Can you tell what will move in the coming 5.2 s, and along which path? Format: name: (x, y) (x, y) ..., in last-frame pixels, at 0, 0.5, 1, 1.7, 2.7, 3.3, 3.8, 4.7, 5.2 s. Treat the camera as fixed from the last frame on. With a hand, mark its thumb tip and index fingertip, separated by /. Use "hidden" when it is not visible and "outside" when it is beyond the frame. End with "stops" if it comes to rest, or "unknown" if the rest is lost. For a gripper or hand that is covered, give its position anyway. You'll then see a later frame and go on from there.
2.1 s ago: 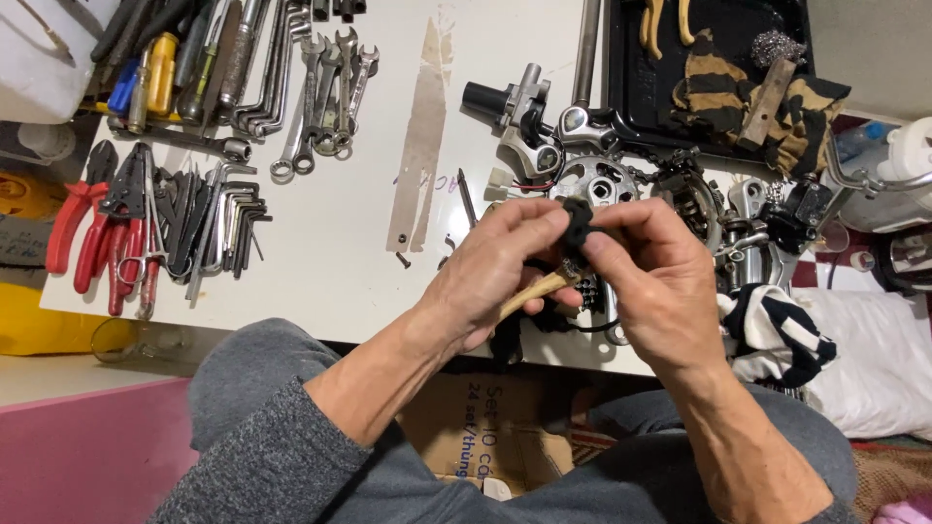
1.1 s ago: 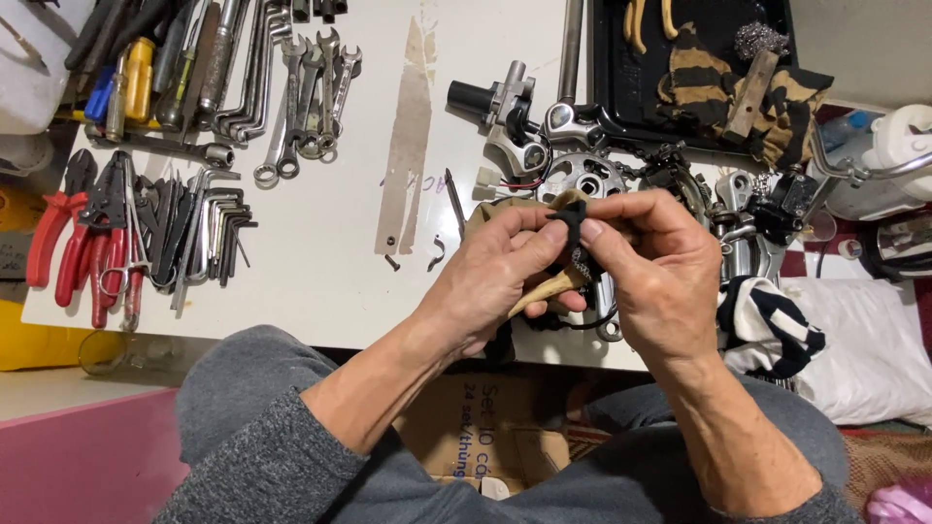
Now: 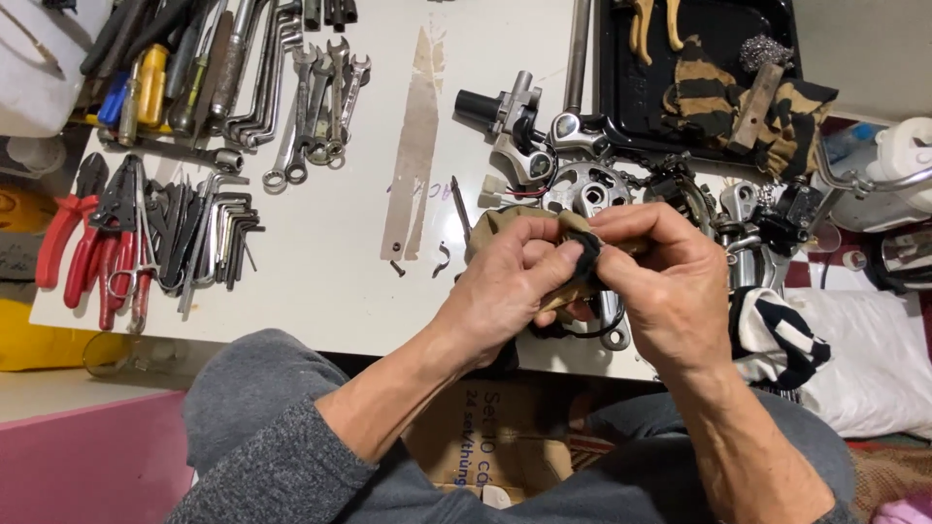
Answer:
gold brake lever: (561, 277) (569, 275) (569, 281) (559, 264) (570, 245) (560, 259) (530, 240) (533, 255) (530, 245)
black and tan camouflage rag: (577, 250) (589, 252) (592, 238) (594, 239) (620, 236) (591, 247) (565, 231) (564, 248) (565, 246)
left hand: (574, 246)/(566, 236) (594, 255)/(574, 241) (582, 233)/(568, 225) (597, 262)/(577, 216) (572, 263)/(574, 192) (608, 297)/(591, 214) (575, 278)/(556, 193) (585, 308)/(584, 227) (577, 299)/(567, 213)
right hand: (594, 249)/(597, 227) (593, 246)/(606, 236) (606, 226)/(610, 209) (616, 215)/(616, 210) (656, 200)/(672, 172) (612, 223)/(619, 203) (577, 248)/(591, 219) (573, 261)/(582, 243) (581, 269)/(583, 262)

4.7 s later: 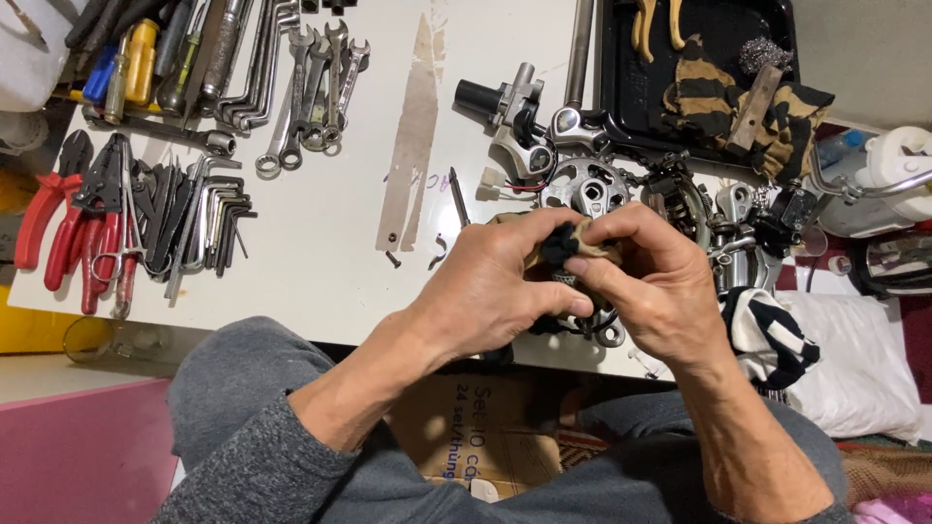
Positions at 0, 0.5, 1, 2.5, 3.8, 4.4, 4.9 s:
gold brake lever: (537, 253) (535, 243) (535, 232) (536, 249) (535, 227) (567, 229) (540, 232)
black and tan camouflage rag: (568, 247) (569, 245) (581, 235) (563, 256) (626, 210) (577, 250) (605, 223)
left hand: (589, 309)/(590, 226) (582, 299)/(573, 211) (580, 287)/(577, 211) (591, 301)/(589, 240) (588, 278)/(576, 200) (562, 256)/(568, 211) (597, 282)/(567, 205)
right hand: (576, 260)/(587, 242) (585, 269)/(588, 261) (596, 271)/(598, 264) (586, 249)/(580, 237) (666, 203)/(682, 182) (570, 255)/(588, 232) (614, 235)/(611, 210)

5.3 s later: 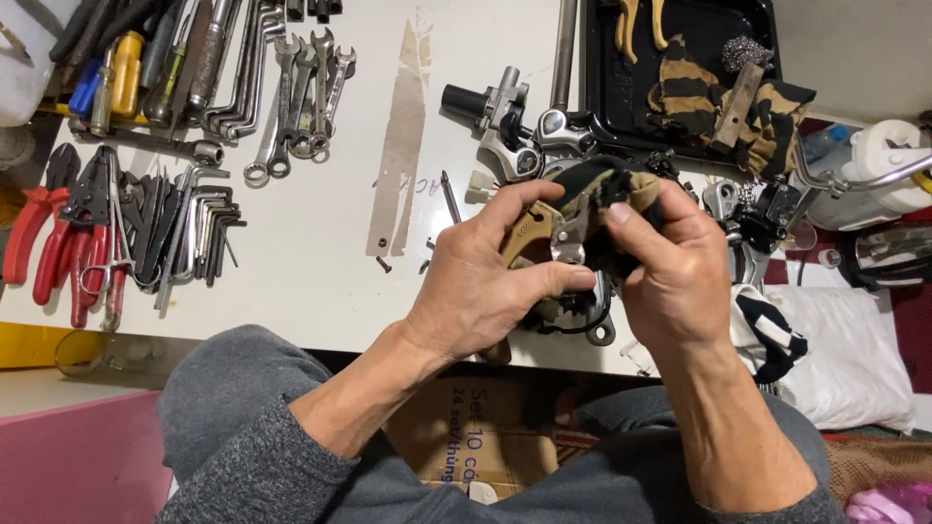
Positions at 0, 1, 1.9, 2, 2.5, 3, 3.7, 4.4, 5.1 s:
gold brake lever: (536, 229) (556, 244) (530, 228) (544, 235) (536, 234) (549, 260) (546, 259) (535, 237) (542, 252)
black and tan camouflage rag: (612, 204) (621, 211) (582, 235) (584, 236) (579, 251) (583, 256) (580, 255) (577, 244) (572, 239)
left hand: (588, 281)/(561, 196) (591, 270)/(601, 176) (544, 241)/(554, 200) (552, 252)/(565, 209) (553, 240)/(561, 203) (555, 218)/(569, 218) (563, 212)/(571, 222) (574, 237)/(541, 219) (580, 277)/(558, 225)
right hand: (608, 211)/(606, 193) (628, 207)/(643, 202) (593, 239)/(595, 210) (589, 236)/(591, 221) (569, 252)/(571, 228) (585, 238)/(587, 221) (581, 258)/(579, 239) (581, 251)/(584, 218) (569, 259)/(571, 210)

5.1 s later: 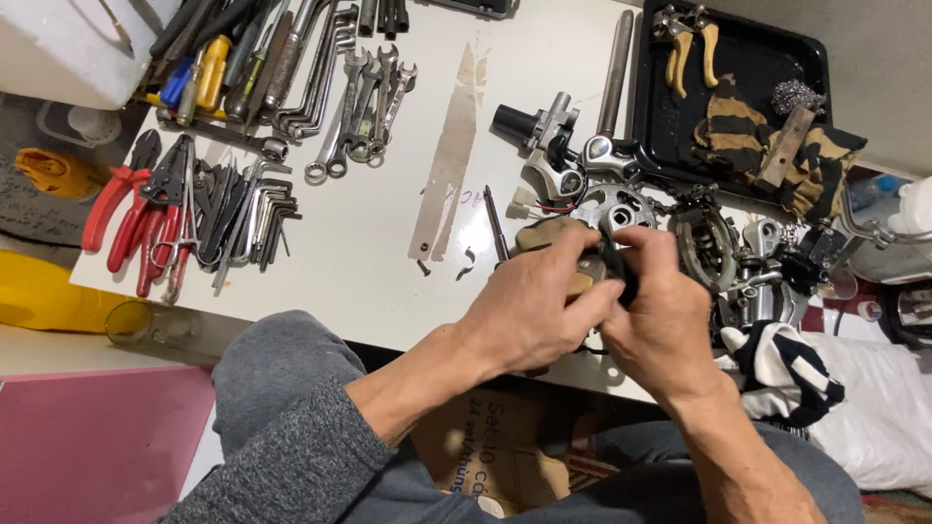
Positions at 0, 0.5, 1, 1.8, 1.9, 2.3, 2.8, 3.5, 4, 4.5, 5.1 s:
gold brake lever: (585, 271) (603, 241) (579, 281) (582, 278) (572, 278) (573, 294) (568, 284) (571, 287) (585, 279) (594, 306) (587, 313)
black and tan camouflage rag: (613, 262) (646, 255) (603, 247) (640, 263) (617, 256) (597, 271) (599, 249) (615, 275) (649, 245) (636, 262) (623, 293)
left hand: (623, 298)/(603, 247) (620, 264)/(599, 212) (590, 289)/(594, 221) (614, 302)/(608, 246) (616, 295)/(600, 214) (567, 301)/(592, 235) (592, 306)/(568, 265) (610, 323)/(600, 270) (617, 307)/(602, 229) (607, 338)/(614, 226) (593, 339)/(618, 251)
right hand: (608, 281)/(615, 234) (658, 241)/(684, 215) (599, 264)/(599, 248) (675, 254)/(676, 234) (646, 273)/(643, 235) (600, 270)/(585, 263) (625, 272)/(622, 219) (622, 274)/(614, 247) (663, 236)/(663, 228) (625, 249)/(634, 241) (624, 298)/(620, 279)

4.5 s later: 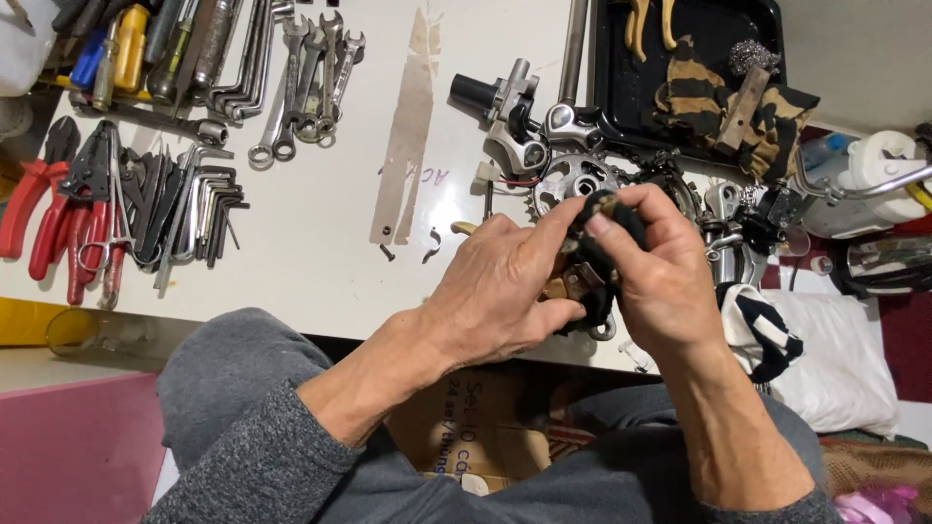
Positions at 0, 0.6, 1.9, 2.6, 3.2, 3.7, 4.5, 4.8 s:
gold brake lever: (565, 284) (558, 291) (539, 262) (548, 245) (549, 230) (555, 235) (542, 240) (549, 244)
black and tan camouflage rag: (606, 236) (594, 269) (590, 251) (594, 258) (569, 296) (613, 236) (586, 258) (581, 259)
left hand: (579, 315)/(582, 200) (566, 318)/(587, 225) (540, 263)/(560, 195) (553, 255)/(581, 210) (580, 239)/(568, 193) (565, 239)/(573, 213) (554, 251)/(552, 213) (559, 251)/(581, 194)
right hand: (593, 223)/(602, 214) (595, 273)/(589, 255) (609, 239)/(613, 234) (601, 246)/(609, 217) (582, 259)/(589, 238) (633, 219)/(636, 188) (605, 235)/(600, 227) (586, 244)/(582, 229)

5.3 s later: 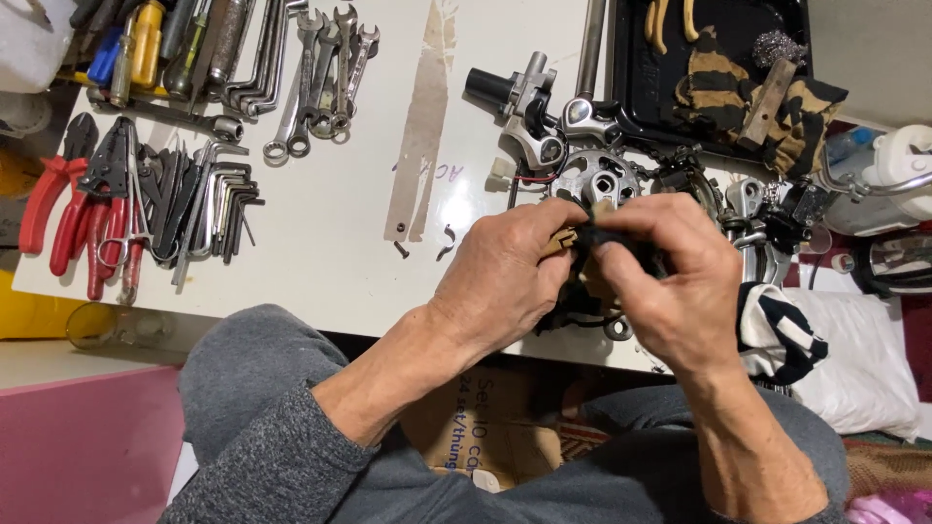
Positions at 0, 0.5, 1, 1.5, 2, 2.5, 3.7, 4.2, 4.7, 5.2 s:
gold brake lever: (558, 240) (567, 244) (560, 248) (573, 255) (565, 240) (566, 245) (551, 256) (558, 256) (556, 255) (564, 256)
black and tan camouflage rag: (591, 262) (595, 279) (591, 276) (589, 258) (609, 256) (601, 266) (596, 259) (602, 267) (595, 276) (587, 276)
left hand: (566, 250)/(592, 214) (565, 249)/(586, 231) (563, 253)/(594, 223) (556, 265)/(581, 240) (561, 252)/(573, 238) (577, 261)/(581, 229) (582, 292)/(585, 225) (587, 281)/(594, 222) (571, 276)/(594, 232) (560, 270)/(570, 273)
right hand: (603, 244)/(600, 223) (584, 247)/(597, 203) (582, 241)/(582, 235) (596, 235)/(593, 245) (650, 219)/(647, 218) (612, 225)/(615, 223) (590, 264)/(581, 237) (611, 246)/(598, 241) (593, 252)/(590, 238) (594, 248)/(592, 238)

